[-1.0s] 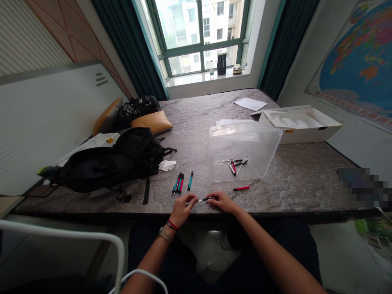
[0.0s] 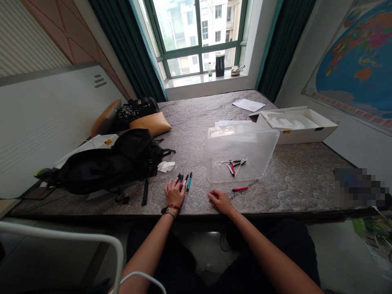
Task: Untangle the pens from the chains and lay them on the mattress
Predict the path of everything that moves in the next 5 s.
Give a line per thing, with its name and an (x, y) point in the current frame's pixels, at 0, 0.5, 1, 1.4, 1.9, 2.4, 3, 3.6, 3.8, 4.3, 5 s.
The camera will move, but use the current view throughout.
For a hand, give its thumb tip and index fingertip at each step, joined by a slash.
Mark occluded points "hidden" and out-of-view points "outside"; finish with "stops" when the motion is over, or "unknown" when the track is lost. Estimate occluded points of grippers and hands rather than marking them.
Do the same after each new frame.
bunch of teal, black and red pens: (179, 180) (183, 179) (186, 177) (189, 178) (189, 176) (185, 185) stops
white pen barrel: (230, 169) (230, 169) (230, 169) (230, 169) (230, 169) (230, 169) (228, 169) (200, 190) (197, 189) (199, 188) (201, 189)
left hand: (186, 186)/(186, 186) (193, 185)/(191, 176) (194, 185)/(190, 175) (196, 187)/(193, 176) (191, 186)/(192, 175) (208, 194)/(211, 191) (208, 194)/(211, 193) (205, 189)/(206, 191) (201, 186)/(205, 191) (205, 188)/(206, 194) (207, 189)/(206, 195)
right hand: (209, 195)/(209, 198) (209, 194)/(209, 197) (209, 194)/(210, 197) (209, 194)/(210, 197) (210, 194)/(210, 197) (212, 190)/(211, 194) (231, 174)/(234, 175) (207, 197)/(207, 195) (214, 183)/(213, 182) (217, 163)/(215, 163) (218, 163)/(216, 164)

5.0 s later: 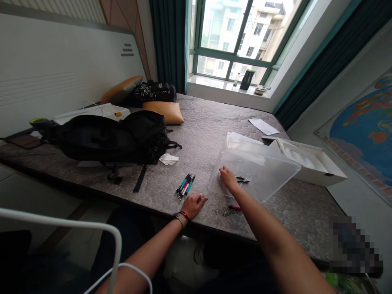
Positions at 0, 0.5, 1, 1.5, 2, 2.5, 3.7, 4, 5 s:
white pen barrel: (202, 196) (205, 202) (205, 203) (206, 202) (205, 196) (206, 199) (205, 196) (204, 198) (212, 198)
left hand: (207, 198)/(204, 203) (209, 205)/(208, 204) (207, 206)/(207, 205) (208, 205)/(207, 204) (205, 198)/(208, 195) (205, 199)/(207, 200) (205, 197)/(207, 197) (206, 199)/(207, 197) (216, 199)/(212, 198)
right hand: (223, 174)/(220, 174) (215, 206)/(211, 205) (210, 207)/(205, 204) (211, 206)/(207, 198) (214, 212)/(210, 211) (214, 208)/(211, 209) (221, 198)/(219, 197) (208, 204)/(208, 204) (216, 207)/(215, 203)

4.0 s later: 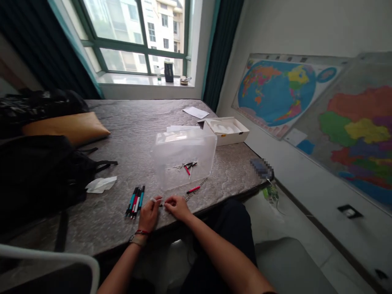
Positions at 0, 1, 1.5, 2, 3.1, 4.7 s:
left hand: (159, 201)/(162, 197) (166, 195)/(165, 196) (161, 195)/(162, 196) (160, 198)/(163, 198) (159, 202)/(162, 193) (162, 202)/(164, 200)
right hand: (164, 204)/(165, 203) (170, 202)/(170, 198) (180, 191)/(178, 195) (182, 164)/(182, 171) (158, 197)/(162, 201) unknown

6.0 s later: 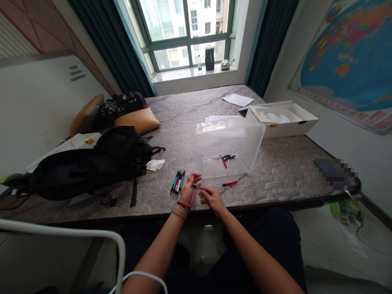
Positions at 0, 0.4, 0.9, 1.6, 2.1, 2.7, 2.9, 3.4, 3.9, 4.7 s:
left hand: (194, 176)/(196, 176) (196, 185)/(193, 184) (189, 180)/(191, 188) (191, 180)/(193, 189) (192, 180)/(194, 189) (192, 180)/(197, 188) stops

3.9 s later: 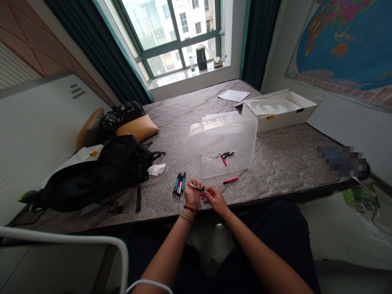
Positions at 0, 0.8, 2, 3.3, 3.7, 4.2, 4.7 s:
thin white pen refill: (227, 163) (227, 163) (227, 163) (227, 163) (220, 167) (209, 174) (195, 182)
left hand: (188, 179)/(194, 186) (189, 179)/(196, 186) (196, 185)/(193, 184) (193, 184)/(193, 181) (199, 187)/(200, 184) stops
right hand: (205, 192)/(204, 193) (206, 190)/(206, 192) (205, 189)/(204, 190) (208, 186)/(208, 186) (229, 167)/(226, 168) (223, 167)/(223, 168) (196, 179)/(198, 178)

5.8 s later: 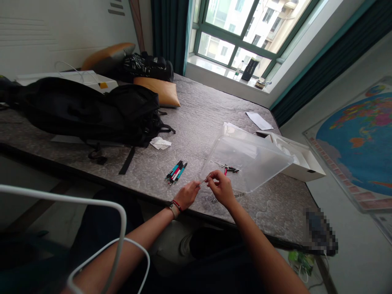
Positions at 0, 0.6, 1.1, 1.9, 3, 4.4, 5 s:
right hand: (208, 179)/(208, 179) (224, 176)/(225, 168) (233, 169)/(228, 166) (225, 166)/(223, 166) (218, 165)/(217, 166) (209, 178)/(209, 177) (208, 178)/(207, 177)

